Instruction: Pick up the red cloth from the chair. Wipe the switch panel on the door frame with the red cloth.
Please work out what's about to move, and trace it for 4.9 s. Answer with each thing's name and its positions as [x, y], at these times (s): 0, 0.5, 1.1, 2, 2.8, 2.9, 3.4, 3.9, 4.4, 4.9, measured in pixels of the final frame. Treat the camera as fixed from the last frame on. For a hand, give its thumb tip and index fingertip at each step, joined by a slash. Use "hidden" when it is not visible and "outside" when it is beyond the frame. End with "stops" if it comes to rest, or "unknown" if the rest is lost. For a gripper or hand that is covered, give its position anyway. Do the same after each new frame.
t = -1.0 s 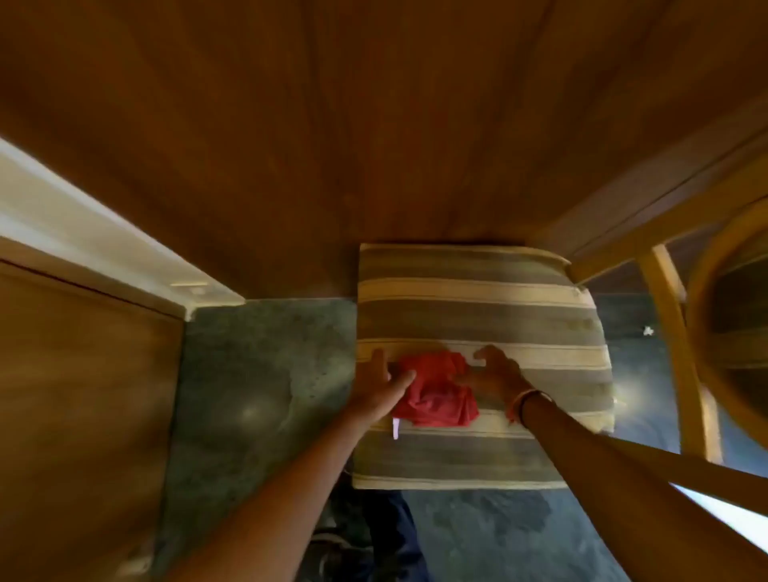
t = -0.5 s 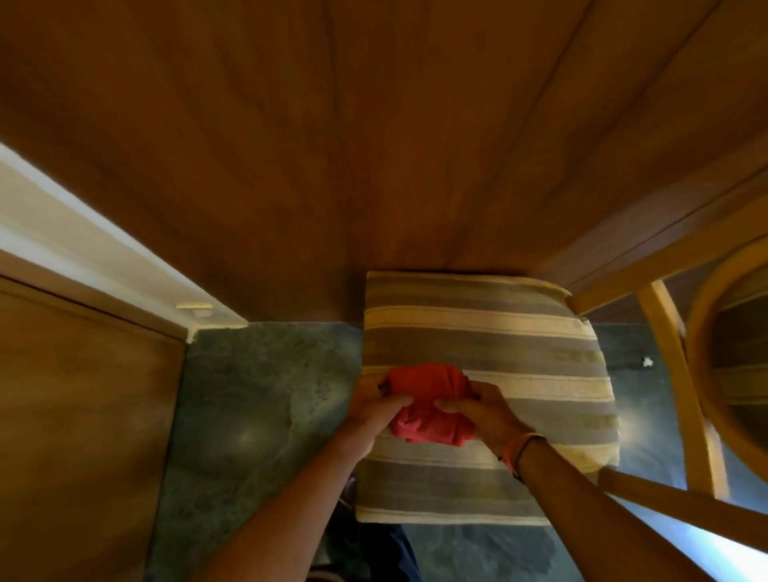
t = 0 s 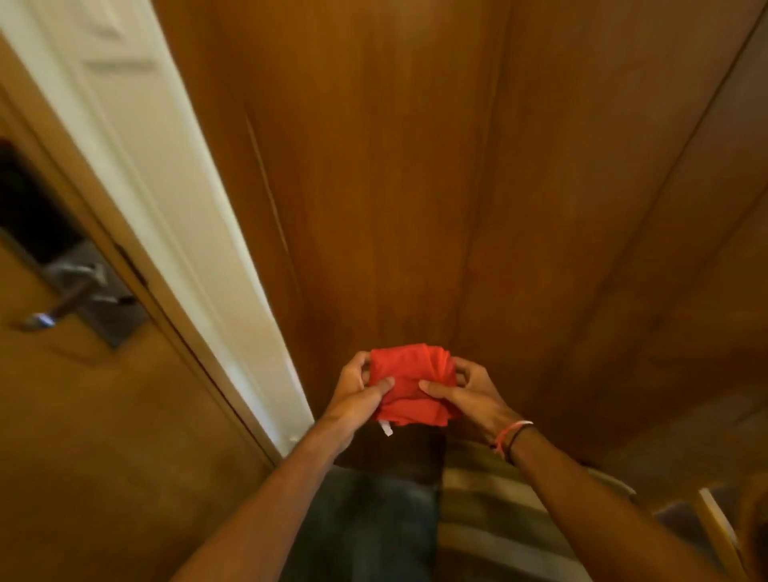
folded red cloth: [412, 384] [180, 158] outside outside outside outside outside outside outside outside
left hand: [395, 376]/[387, 356] [154, 151]/[122, 115] outside outside outside outside outside outside outside outside
right hand: [421, 394]/[428, 373] [198, 176]/[228, 153] outside outside outside outside outside outside stops

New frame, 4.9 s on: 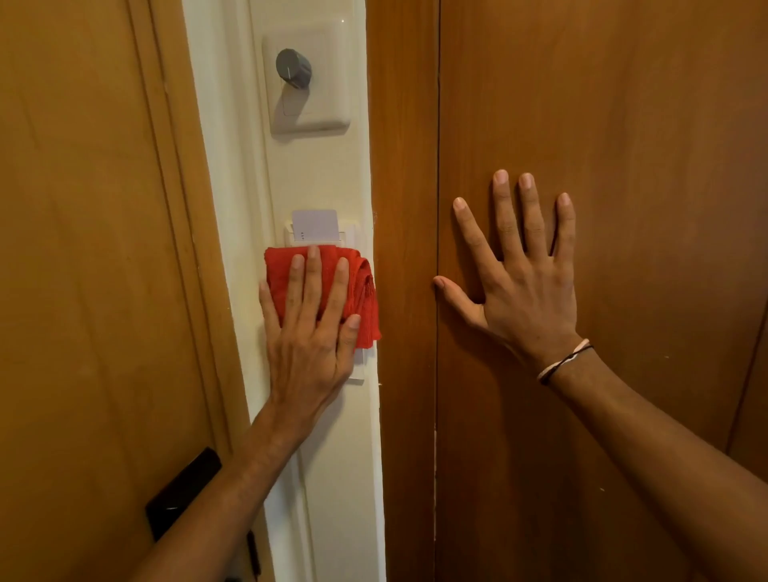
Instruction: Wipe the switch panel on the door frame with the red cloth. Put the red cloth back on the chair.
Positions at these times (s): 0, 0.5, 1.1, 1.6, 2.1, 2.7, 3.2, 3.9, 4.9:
folded red cloth: [322, 295] [323, 297] [330, 319] [316, 319] [298, 253] [327, 314] [333, 323] [399, 358] outside
left hand: [359, 313]/[335, 263] [364, 317]/[332, 268] [385, 348]/[351, 291] [354, 337]/[320, 284] [316, 254]/[277, 207] [375, 336]/[355, 286] [324, 310]/[291, 268] [374, 346]/[349, 304] outside
right hand: [441, 273]/[470, 193] [440, 273]/[469, 195] [441, 272]/[470, 194] [441, 272]/[471, 194] [441, 272]/[470, 194] [442, 274]/[471, 194] [395, 304]/[417, 268] [421, 345]/[427, 323] outside

